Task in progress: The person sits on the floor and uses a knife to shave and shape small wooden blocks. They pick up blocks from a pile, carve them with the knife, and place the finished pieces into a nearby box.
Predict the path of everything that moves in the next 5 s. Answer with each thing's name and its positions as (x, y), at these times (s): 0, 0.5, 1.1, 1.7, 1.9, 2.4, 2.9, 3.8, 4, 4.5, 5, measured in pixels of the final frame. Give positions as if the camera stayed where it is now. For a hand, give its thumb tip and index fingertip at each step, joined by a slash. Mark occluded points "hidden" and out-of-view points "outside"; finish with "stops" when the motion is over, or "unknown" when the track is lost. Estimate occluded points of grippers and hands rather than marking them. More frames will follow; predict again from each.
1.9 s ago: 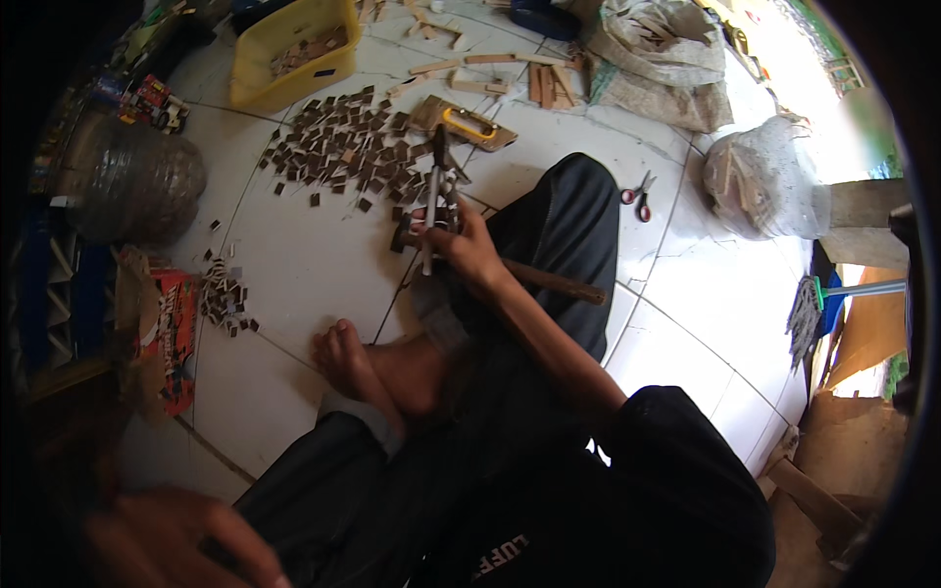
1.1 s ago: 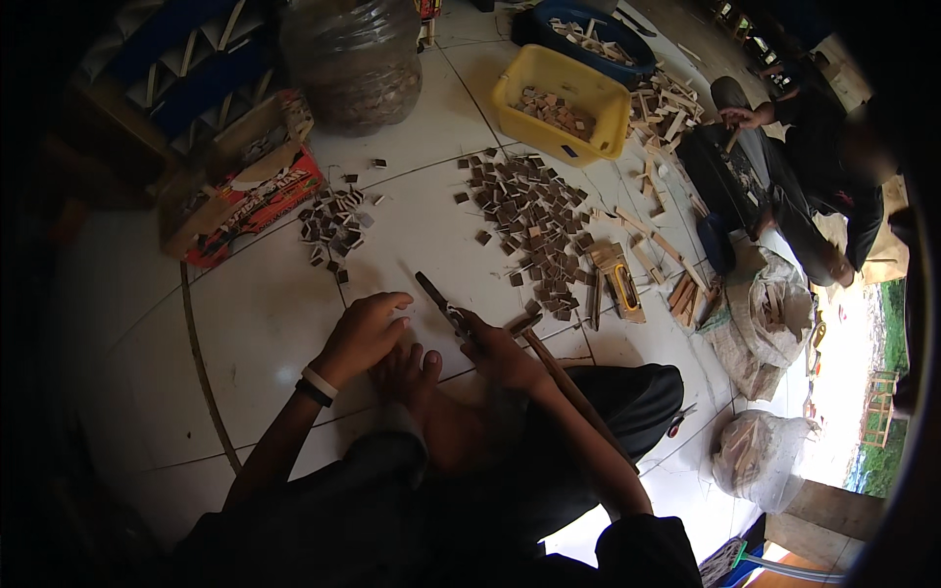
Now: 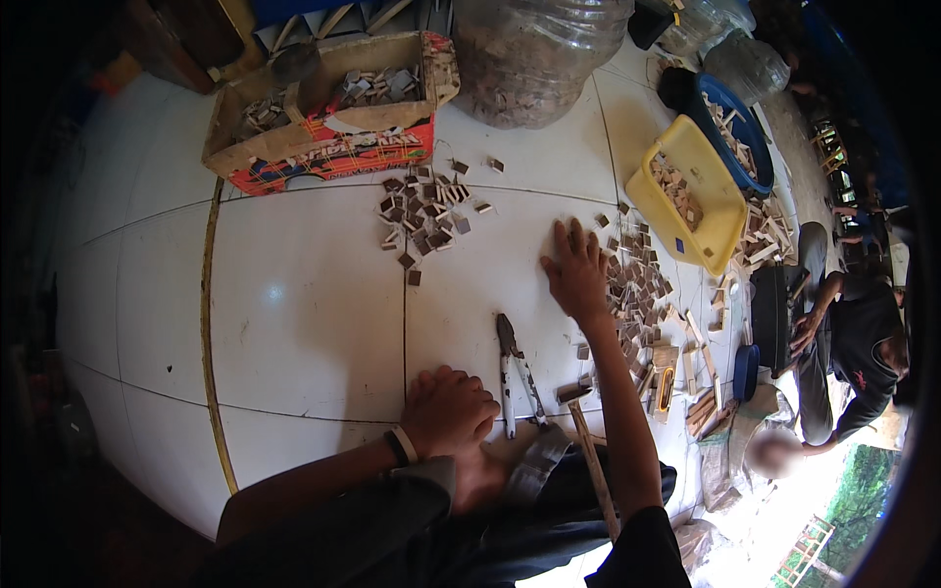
white-handled pliers: (513, 363) (513, 363) (513, 363) (513, 363) (513, 363) (513, 363) (513, 363) (527, 379) (594, 399) (610, 417) (602, 411)
pile of small brown wooden blocks: (620, 282) (601, 309) (597, 317) (595, 314) (594, 315) (601, 322) (607, 320) (609, 330) (611, 333) (615, 343) (615, 343)
left hand: (487, 422)/(483, 418) (486, 421)/(482, 418) (485, 418)/(480, 417) (485, 420)/(483, 416) (485, 420)/(485, 416) (483, 415)/(483, 410) (489, 408)/(493, 402) (535, 290)/(547, 275) (520, 334)/(537, 312) (514, 350)/(543, 320) (523, 348)/(524, 327)
right hand: (544, 260)/(560, 221) (591, 214)/(612, 191) (585, 262)/(577, 255) (629, 262)/(652, 248) (633, 272)/(640, 268) (574, 290)/(609, 245) (549, 341)/(559, 303) (518, 423)/(521, 403) (542, 445)/(555, 411) (578, 423)/(574, 404) (564, 428)/(563, 413)

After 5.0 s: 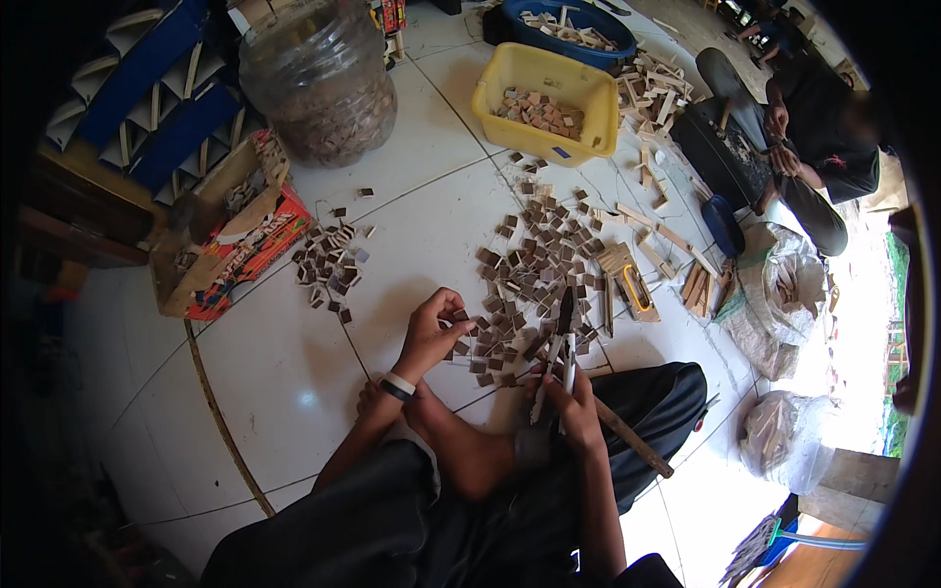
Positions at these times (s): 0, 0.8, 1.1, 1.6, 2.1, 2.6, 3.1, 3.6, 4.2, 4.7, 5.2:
white-handled pliers: (563, 343) (496, 382) (497, 383) (496, 384) (495, 382) (483, 385) (517, 383) (502, 387) (498, 389) (497, 387) (504, 386)
small square wooden block: (462, 322) (451, 332) (448, 335) (453, 335) (454, 335) (443, 340) (439, 330) (449, 340) (447, 343) (447, 342) (439, 335)
left hand: (471, 326)/(461, 307) (453, 339)/(452, 325) (455, 340)/(453, 329) (456, 341)/(454, 330) (456, 342)/(456, 331) (445, 343)/(442, 336) (443, 337)/(441, 319) (448, 345)/(452, 332) (445, 346)/(452, 336) (446, 346)/(452, 336) (442, 341)/(443, 321)
right hand: (545, 377)/(540, 364) (492, 419)/(503, 367) (494, 417)/(503, 366) (495, 412)/(507, 366) (496, 419)/(505, 364) (503, 418)/(498, 364) (530, 421)/(534, 363) (522, 416)/(510, 365) (516, 418)/(507, 370) (513, 418)/(505, 368) (513, 420)/(514, 367)

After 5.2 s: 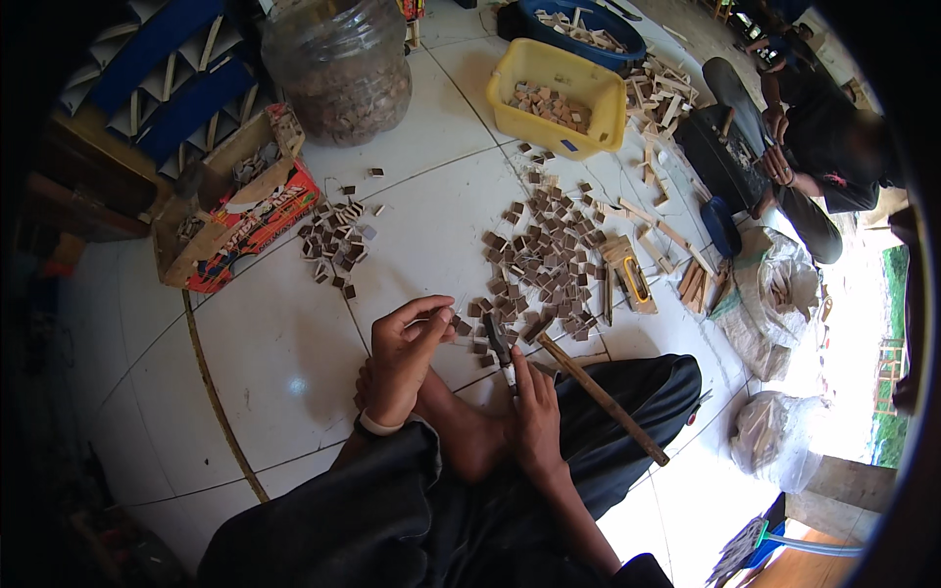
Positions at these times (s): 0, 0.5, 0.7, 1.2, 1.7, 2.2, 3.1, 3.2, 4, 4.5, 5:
white-handled pliers: (507, 365) (524, 356) (515, 355) (521, 357) (525, 361) (519, 363) (507, 372) (508, 375) (510, 376) (511, 374) (494, 393)
small square wooden block: (445, 310) (439, 299) (437, 296) (450, 306) (446, 312) (427, 304) (445, 312) (445, 313) stops
left hand: (448, 316)/(450, 298) (444, 309)/(443, 281) (443, 305)/(441, 284) (447, 317)/(455, 297) (446, 320)/(444, 314) (432, 312)/(419, 301) (453, 325)/(441, 304) (453, 324)/(442, 304) (453, 323)/(448, 302) (456, 323)/(450, 292) (470, 333)/(481, 300)
right hand: (512, 401)/(517, 347) (513, 389)/(533, 341) (511, 392)/(525, 341) (519, 400)/(532, 345) (519, 407)/(534, 351) (516, 409)/(530, 353) (500, 417)/(513, 360) (501, 418)/(513, 361) (506, 419)/(516, 364) (504, 420)/(517, 364) (488, 446)/(485, 383)

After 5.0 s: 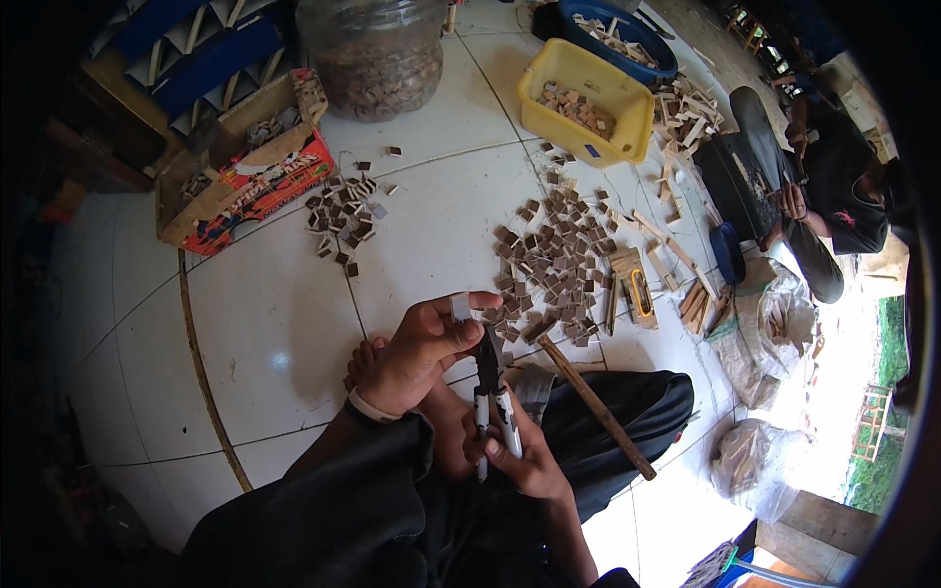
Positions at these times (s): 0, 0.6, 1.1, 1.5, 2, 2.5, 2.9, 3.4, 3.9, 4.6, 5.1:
white-handled pliers: (493, 390) (495, 387) (496, 387) (497, 383) (507, 372) (529, 367) (527, 368) (520, 360) (506, 351) stops
small square wooden block: (460, 307) (459, 297) (463, 297) (463, 298) (481, 311) hidden hidden hidden hidden hidden hidden
small square wooden block: hidden hidden hidden hidden hidden (455, 311) (458, 307) (473, 287) (488, 289) stops
left hand: (480, 327)/(492, 293) (452, 305)/(473, 290) (455, 303)/(478, 291) (457, 304)/(475, 287) (479, 325)/(490, 294) (398, 281)/(395, 271) (462, 315)/(459, 304) (470, 296)/(470, 281) (481, 298)/(487, 283) (474, 297)/(483, 282) (482, 295)/(487, 279)
right hand: (481, 444)/(484, 379) (485, 437)/(491, 371) (488, 438)/(493, 372) (492, 429)/(502, 368) (501, 421)/(513, 366) (518, 414)/(533, 364) (514, 414)/(529, 365) (507, 408)/(531, 356) (492, 399)/(518, 347) (490, 398)/(517, 344) (488, 395)/(516, 339)

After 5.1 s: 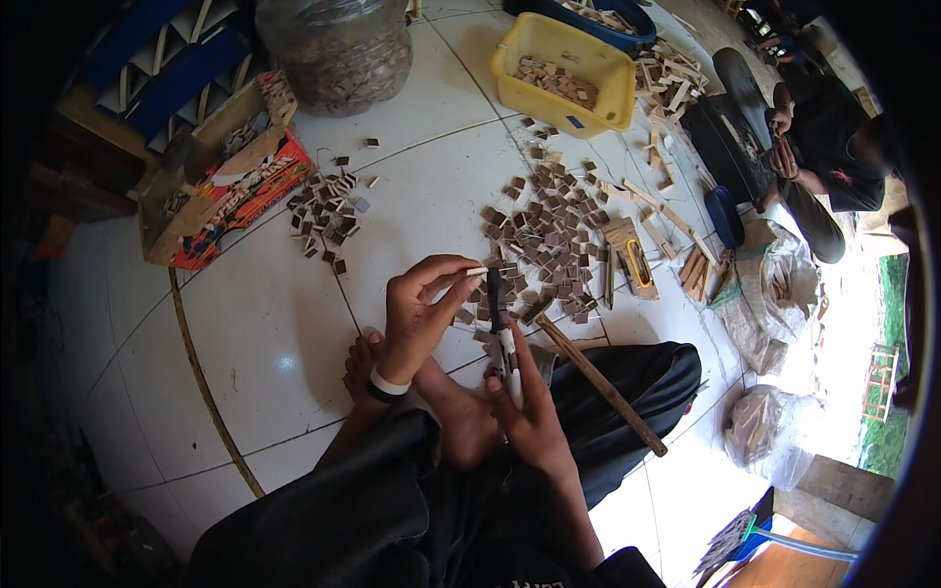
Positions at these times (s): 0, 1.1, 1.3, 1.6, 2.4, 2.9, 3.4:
white-handled pliers: (501, 329) (489, 332) (487, 333) (484, 331) (470, 332) (480, 337) (512, 330)
small square wooden block: (476, 272) (467, 269) (462, 269) (459, 269) (447, 276) (453, 284) (432, 269)
left hand: (472, 279)/(475, 263) (464, 280)/(461, 246) (461, 280)/(461, 255) (457, 278)/(456, 255) (445, 282)/(445, 261) (451, 291)/(457, 270) (429, 271)/(433, 252)
right hand: (487, 382)/(512, 322) (470, 384)/(501, 324) (468, 385)/(499, 326) (466, 386)/(497, 327) (457, 382)/(491, 314) (499, 391)/(495, 321) (503, 378)/(520, 316)

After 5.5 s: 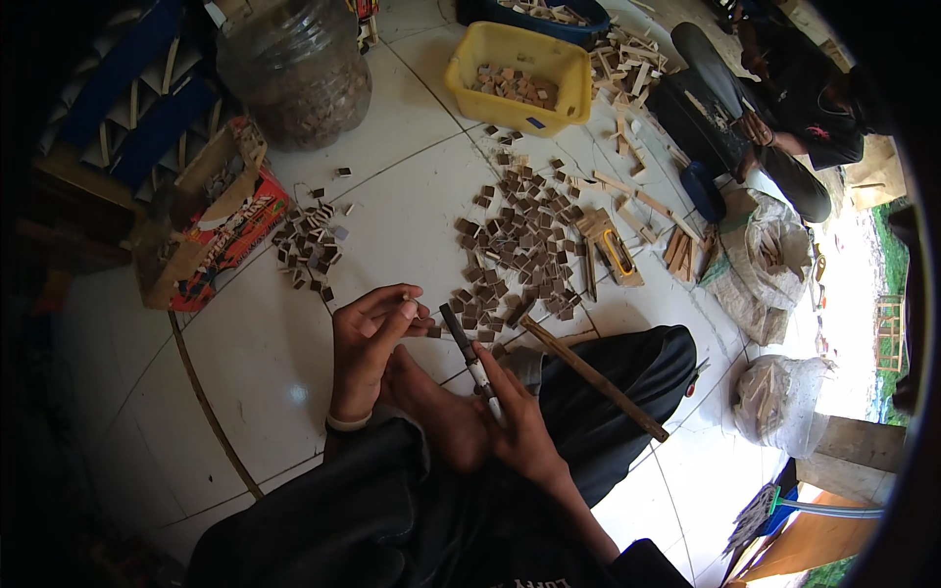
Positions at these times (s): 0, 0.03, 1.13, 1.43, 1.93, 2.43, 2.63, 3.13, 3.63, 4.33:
white-handled pliers: (473, 363) (473, 362) (467, 376) (490, 361) (483, 366) (480, 367) (480, 365) (481, 365) (499, 372) (518, 327)
small square wooden block: (407, 298) (408, 297) (421, 302) (419, 295) (450, 314) (452, 315) (453, 316) (455, 311) (472, 325) (311, 300)
left hand: (410, 304)/(417, 286) (412, 304)/(418, 282) (420, 314)/(439, 290) (419, 310)/(422, 289) (447, 330)/(452, 305) (447, 331)/(451, 306) (448, 331)/(452, 303) (448, 328)/(451, 299) (462, 337)/(472, 311) (323, 289)/(310, 280)
right hand: (480, 402)/(480, 340) (479, 403)/(479, 341) (465, 432)/(469, 363) (489, 416)/(493, 350) (485, 426)/(490, 355) (483, 429)/(486, 355) (484, 429)/(483, 356) (480, 423)/(471, 376) (472, 409)/(479, 414) (514, 362)/(504, 349)

